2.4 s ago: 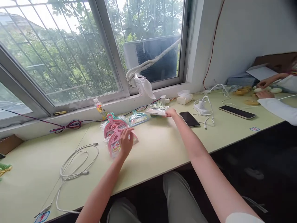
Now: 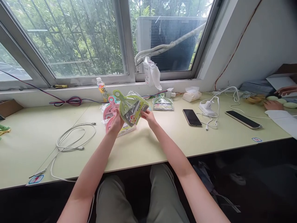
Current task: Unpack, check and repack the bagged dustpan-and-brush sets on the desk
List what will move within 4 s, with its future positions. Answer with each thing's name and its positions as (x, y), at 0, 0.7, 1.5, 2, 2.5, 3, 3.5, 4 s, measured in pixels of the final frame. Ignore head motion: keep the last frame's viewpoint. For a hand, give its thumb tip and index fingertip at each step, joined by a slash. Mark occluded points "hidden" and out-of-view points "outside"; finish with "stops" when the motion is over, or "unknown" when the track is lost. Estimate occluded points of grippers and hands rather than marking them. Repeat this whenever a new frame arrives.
green dustpan: (131, 107) (126, 120) (133, 108) (138, 117) (141, 126) (147, 133) (145, 118) (156, 130)
green hand brush: (132, 109) (129, 120) (135, 109) (141, 119) (144, 128) (152, 129) (182, 120) (183, 134)
clear plastic bag: (132, 107) (119, 116) (83, 132) stops
colourful label card: (136, 113) (136, 121) (141, 111) (169, 115) (176, 119) stops
left hand: (117, 108)/(125, 108) (115, 107)/(112, 107) (115, 105)/(119, 106) (132, 112)/(135, 112) (140, 118)/(141, 115) (142, 118)/(139, 112) (131, 114)/(130, 112) (144, 121)/(144, 120)
right hand: (139, 110)/(141, 111) (137, 116)/(136, 114) (143, 108)/(144, 107) (167, 113)/(169, 108) (141, 121)/(143, 116) (149, 122)/(149, 114) (175, 108)/(181, 105) (179, 128)/(179, 119)

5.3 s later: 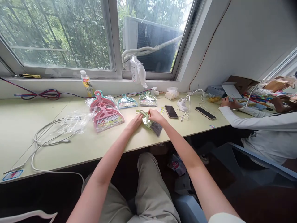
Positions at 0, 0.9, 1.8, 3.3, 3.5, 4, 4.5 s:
green dustpan: (148, 123) (147, 123) (136, 106) (133, 107) (131, 107) (139, 109) (136, 107)
green hand brush: (153, 124) (150, 123) (138, 108) (136, 107) (133, 107) (141, 110) (139, 108)
colourful label card: (162, 111) (162, 111) (160, 109) (137, 107) (137, 105) (143, 110) (142, 110)
left hand: (141, 120)/(146, 115) (137, 117)/(141, 118) (134, 108)/(132, 104) (135, 111)/(131, 106) (133, 113)/(129, 107) (137, 117)/(134, 107) (137, 114)/(134, 108)
right hand: (151, 118)/(149, 114) (143, 118)/(144, 116) (151, 116)/(154, 113) (137, 114)/(135, 115) (136, 114)/(133, 114) (145, 108)/(147, 106) (145, 109)/(147, 105)

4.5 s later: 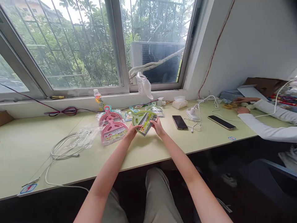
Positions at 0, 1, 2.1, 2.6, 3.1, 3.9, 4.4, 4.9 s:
green dustpan: (142, 119) (147, 121) (140, 115) (135, 120) (136, 122) (131, 119) (137, 116) (137, 113)
green hand brush: (144, 120) (148, 122) (141, 116) (137, 121) (137, 123) (133, 120) (138, 118) (138, 115)
clear plastic bag: (79, 139) (86, 136) (107, 116) (110, 118) (112, 113) (123, 108) (133, 111) (137, 111)
colourful label card: (146, 123) (151, 124) (143, 119) (139, 123) (140, 125) (136, 124) (139, 122) (140, 120)
left hand: (142, 126)/(140, 120) (122, 124)/(116, 118) (109, 121)/(112, 119) (111, 121)/(113, 121) (108, 122)/(111, 116) (121, 117)/(121, 113) (128, 120)/(133, 120) (135, 124)/(137, 121)
right hand: (150, 120)/(152, 116) (152, 122)/(154, 120) (145, 118)/(148, 117) (140, 122)/(143, 120) (142, 122)/(144, 120) (136, 121)/(139, 120) (140, 119)/(143, 119) (141, 119)/(143, 118)

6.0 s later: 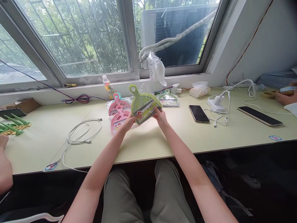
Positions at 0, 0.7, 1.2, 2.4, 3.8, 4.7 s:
green dustpan: (144, 105) (145, 100) (142, 104) (136, 103) (140, 111) hidden
green hand brush: (145, 107) (147, 103) (146, 105) (137, 103) (145, 109) hidden
clear plastic bag: (144, 102) (145, 97) (140, 102) (136, 102) (136, 113) hidden
colourful label card: (147, 113) (148, 109) (150, 111) (139, 107) (148, 112) hidden
left hand: (142, 117)/(141, 109) (138, 110)/(142, 109) (143, 113)/(143, 110) (132, 112)/(131, 107) (141, 116)/(135, 105) (152, 129)/(155, 131)
right hand: (153, 106)/(154, 107) (154, 107)/(156, 105) (152, 108)/(155, 107) (156, 108)/(155, 106) (157, 112)/(159, 109) unknown

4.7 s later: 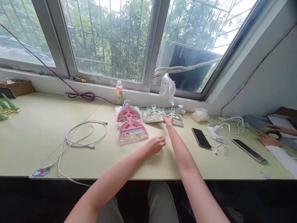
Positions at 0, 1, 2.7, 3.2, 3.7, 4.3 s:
green dustpan: (174, 118) (177, 116) (153, 120) (155, 121) (153, 126) (147, 129)
green hand brush: (175, 119) (177, 117) (155, 122) (157, 123) (156, 127) (150, 130)
clear plastic bag: (174, 117) (177, 116) (155, 120) (155, 121) (152, 125) (142, 126)
colourful label card: (176, 123) (179, 120) (166, 127) (169, 128) (176, 131) (170, 135)
left hand: (161, 144)/(162, 147) (158, 136)/(160, 139) unknown

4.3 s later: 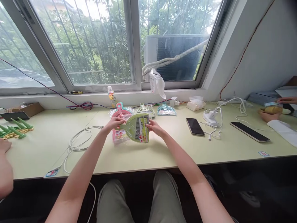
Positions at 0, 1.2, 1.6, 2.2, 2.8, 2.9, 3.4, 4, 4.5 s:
green dustpan: (136, 127) (146, 115) (151, 116) (153, 130) (157, 133) (158, 135) (157, 136) (161, 138) (164, 141)
green hand brush: (138, 128) (147, 117) (152, 119) (154, 132) (188, 125) (187, 132) (180, 137) (183, 139) (176, 134)
clear plastic bag: (130, 125) (91, 133) stops
colourful label card: (144, 130) (151, 121) (159, 123) (182, 129) (182, 129) (182, 129) (182, 129) hidden hidden
left hand: (127, 121)/(126, 123) (98, 116)/(94, 114) unknown
right hand: (144, 125)/(143, 121) (154, 117)/(154, 115) (158, 116)/(159, 116) (155, 122)/(156, 122) (178, 117)/(181, 119) (181, 123)/(184, 125) (180, 130)/(183, 129) (178, 133)/(182, 130) (170, 127)/(173, 127)

